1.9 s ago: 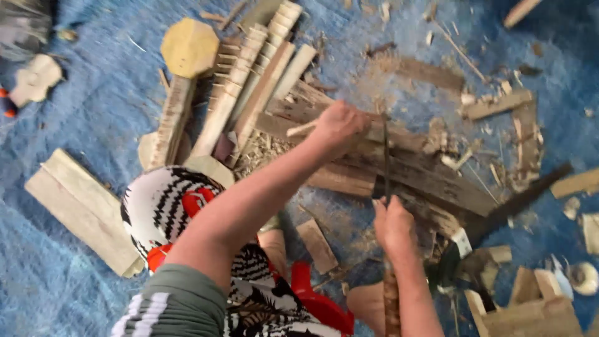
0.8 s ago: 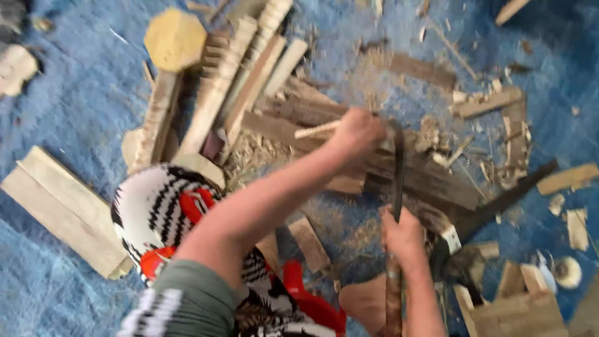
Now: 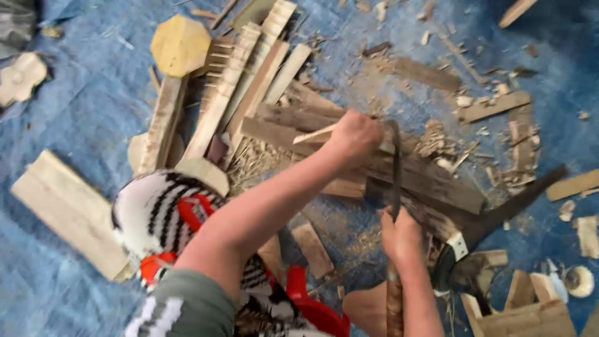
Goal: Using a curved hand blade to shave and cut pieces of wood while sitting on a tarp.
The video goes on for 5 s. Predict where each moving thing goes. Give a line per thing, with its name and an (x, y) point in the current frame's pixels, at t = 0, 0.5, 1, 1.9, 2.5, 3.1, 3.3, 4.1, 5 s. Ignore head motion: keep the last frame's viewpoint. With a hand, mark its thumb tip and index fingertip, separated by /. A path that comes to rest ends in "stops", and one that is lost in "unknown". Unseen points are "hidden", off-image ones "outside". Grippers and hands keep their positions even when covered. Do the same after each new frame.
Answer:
curved billhook blade with wooden handle: (395, 229) (405, 222) (391, 231) (385, 224) (419, 220) (387, 227) (388, 225) (421, 213) (409, 220)
left hand: (364, 136)/(368, 140) (352, 135)/(353, 139) (361, 143)/(358, 138) (357, 132)/(359, 137) (356, 131)/(353, 135) (349, 134)/(351, 130) (348, 137)/(350, 130) (345, 135)/(343, 136) (353, 132)/(352, 133)
right hand: (383, 215)/(384, 216) (388, 211)/(390, 210) (383, 213)/(380, 216) (377, 207)/(378, 214) (404, 213)/(406, 207) (374, 206)/(372, 210) (378, 204)/(373, 208) (403, 217)/(403, 215) (398, 207)/(393, 217)

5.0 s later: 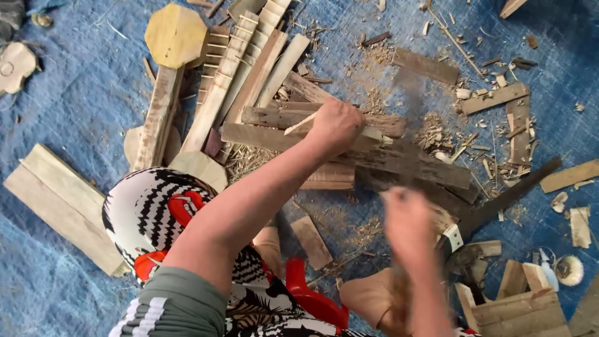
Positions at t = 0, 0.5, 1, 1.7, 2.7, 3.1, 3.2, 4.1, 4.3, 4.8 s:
curved billhook blade with wooden handle: (404, 211) (383, 217) (381, 215) (380, 217) (397, 207) (365, 210) (366, 212) (364, 211) (367, 202) (363, 209)
pale flat wooden workpiece with carved tip: (339, 133) (332, 130) (333, 133) (332, 128) (322, 139) (310, 131) (312, 133) (305, 134) stops
left hand: (349, 122)/(348, 124) (346, 126)/(347, 126) (341, 128)/(342, 133) (339, 121)/(342, 125) (327, 127)/(324, 133) (330, 129)/(336, 127) (324, 130)/(331, 129) (321, 128)/(323, 125) (318, 133)/(320, 133) (314, 129)/(319, 124)
right hand: (394, 198)/(389, 208) (366, 189)/(368, 203) (368, 192)/(370, 204) (363, 195)/(361, 198) (381, 199)/(380, 200) (354, 197)/(353, 200) (350, 195)/(350, 198) (345, 190)/(349, 201) (355, 188)/(358, 191) (350, 191)/(350, 196)

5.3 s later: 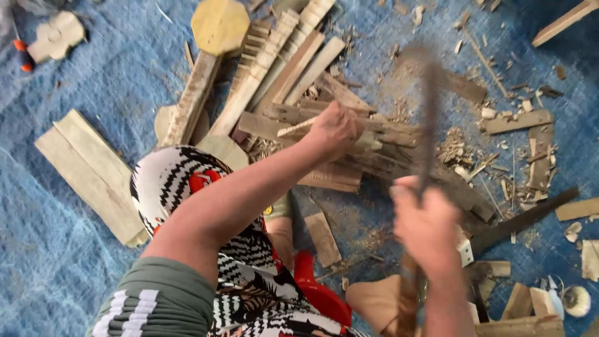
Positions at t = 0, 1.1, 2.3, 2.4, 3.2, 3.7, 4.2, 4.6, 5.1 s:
curved billhook blade with wooden handle: (418, 201) (397, 205) (445, 247) (455, 239) stops
pale flat wooden workpiece with carved tip: (333, 133) (325, 129) (325, 71) (321, 73) (339, 91) (338, 104) stops
thick reddish-brown wood block: (327, 174) (327, 174) (327, 174) (327, 174) (327, 174) (327, 174) (321, 172) (324, 169) (362, 183)
rough worm-eaten brown plank: (342, 124) (342, 124) (342, 124) (342, 124) (347, 135) (400, 147) stops
left hand: (343, 131)/(347, 126) (340, 126)/(346, 122) (321, 71)/(313, 45) (320, 62)/(313, 46) (328, 82)/(327, 69) (339, 98)/(335, 79) (336, 109)/(338, 85) (336, 111)/(340, 89) (339, 110)/(336, 89)
right hand: (404, 191)/(400, 188) (384, 191)/(386, 211) (431, 224)/(452, 215) (405, 185)/(423, 163) (415, 165)/(417, 135) (351, 189)/(368, 201) (346, 177)/(346, 181) (347, 182)/(344, 184) (376, 211)/(373, 212)

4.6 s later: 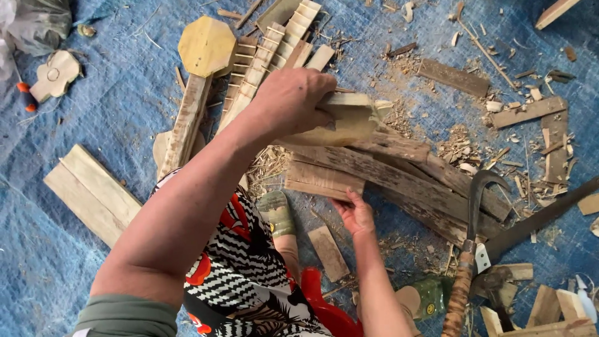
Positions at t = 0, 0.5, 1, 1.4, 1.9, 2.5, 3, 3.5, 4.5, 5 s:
curved billhook blade with wooden handle: (470, 240) (470, 240) (470, 240) (470, 240) (473, 244) (409, 296) (401, 303) (405, 306) (406, 303) (402, 300)
pale flat wooden workpiece with carved tip: (326, 118) (327, 117) (334, 117) (339, 122) (331, 156) (321, 188) (323, 188) (326, 188) stops
thick reddish-brown wood block: (325, 177) (361, 192) stops
long dark weathered plank: (374, 173) (374, 173) (394, 182) (382, 181) (379, 174) stops
left hand: (325, 121)/(327, 98) (327, 121)/(322, 100) (331, 110)/(325, 94) (339, 119)/(330, 101) (337, 137)/(341, 140) (357, 160)/(326, 179) (330, 176)/(361, 153) (352, 163)/(362, 152) (355, 159)/(361, 148) (345, 165)/(361, 149)
right hand: (350, 187)/(348, 189) (382, 214)/(380, 215) (397, 199)/(402, 171) (377, 186)/(374, 158) (458, 232)/(488, 221) (394, 332)/(410, 310) (390, 334)/(401, 315) (392, 332)/(403, 304) (393, 326)/(412, 307) (389, 325)/(395, 307)

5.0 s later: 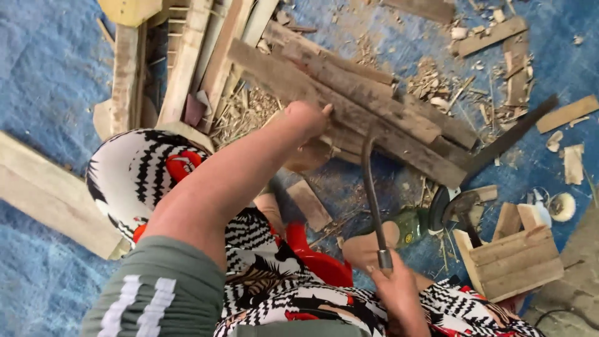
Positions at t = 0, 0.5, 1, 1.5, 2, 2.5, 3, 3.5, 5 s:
curved billhook blade with wooden handle: (383, 245) (405, 237) (403, 223) (404, 217) (413, 217) (378, 174) (369, 179) (384, 176) (373, 197)
pale flat wooden workpiece with carved tip: (301, 148) (298, 152) (308, 121) (292, 105) (316, 82) (310, 79) (308, 79) (309, 95) (313, 111)
left hand: (316, 124)/(330, 105) (322, 110)/(305, 123) (307, 110)/(324, 68) (304, 97)/(302, 88) (349, 87)/(323, 76) (325, 72)/(325, 78) (322, 72)/(319, 83) (326, 86)/(323, 92) (325, 108)/(324, 109)
right hand: (374, 270)/(378, 254) (393, 265)/(393, 245) (394, 245)/(395, 223) (397, 241)/(394, 216) (407, 225)/(396, 212) (363, 153)/(362, 166) (357, 160)/(353, 172) (373, 156)/(368, 170) (362, 170)/(364, 172)

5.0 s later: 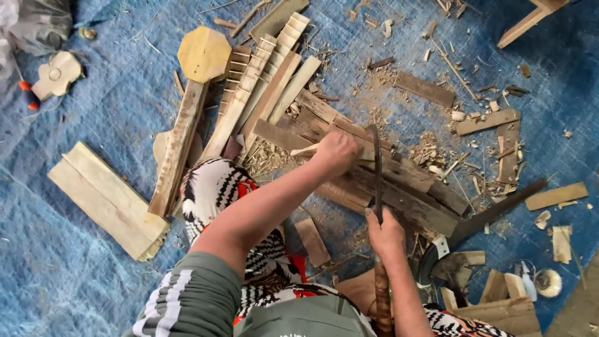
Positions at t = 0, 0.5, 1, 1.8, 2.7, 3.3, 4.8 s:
right hand: (372, 210)/(374, 212) (398, 265)/(420, 227) (360, 220)/(371, 196) (371, 202)/(366, 208) (365, 200)/(363, 202) (363, 201)/(360, 204) (355, 246)/(362, 252)

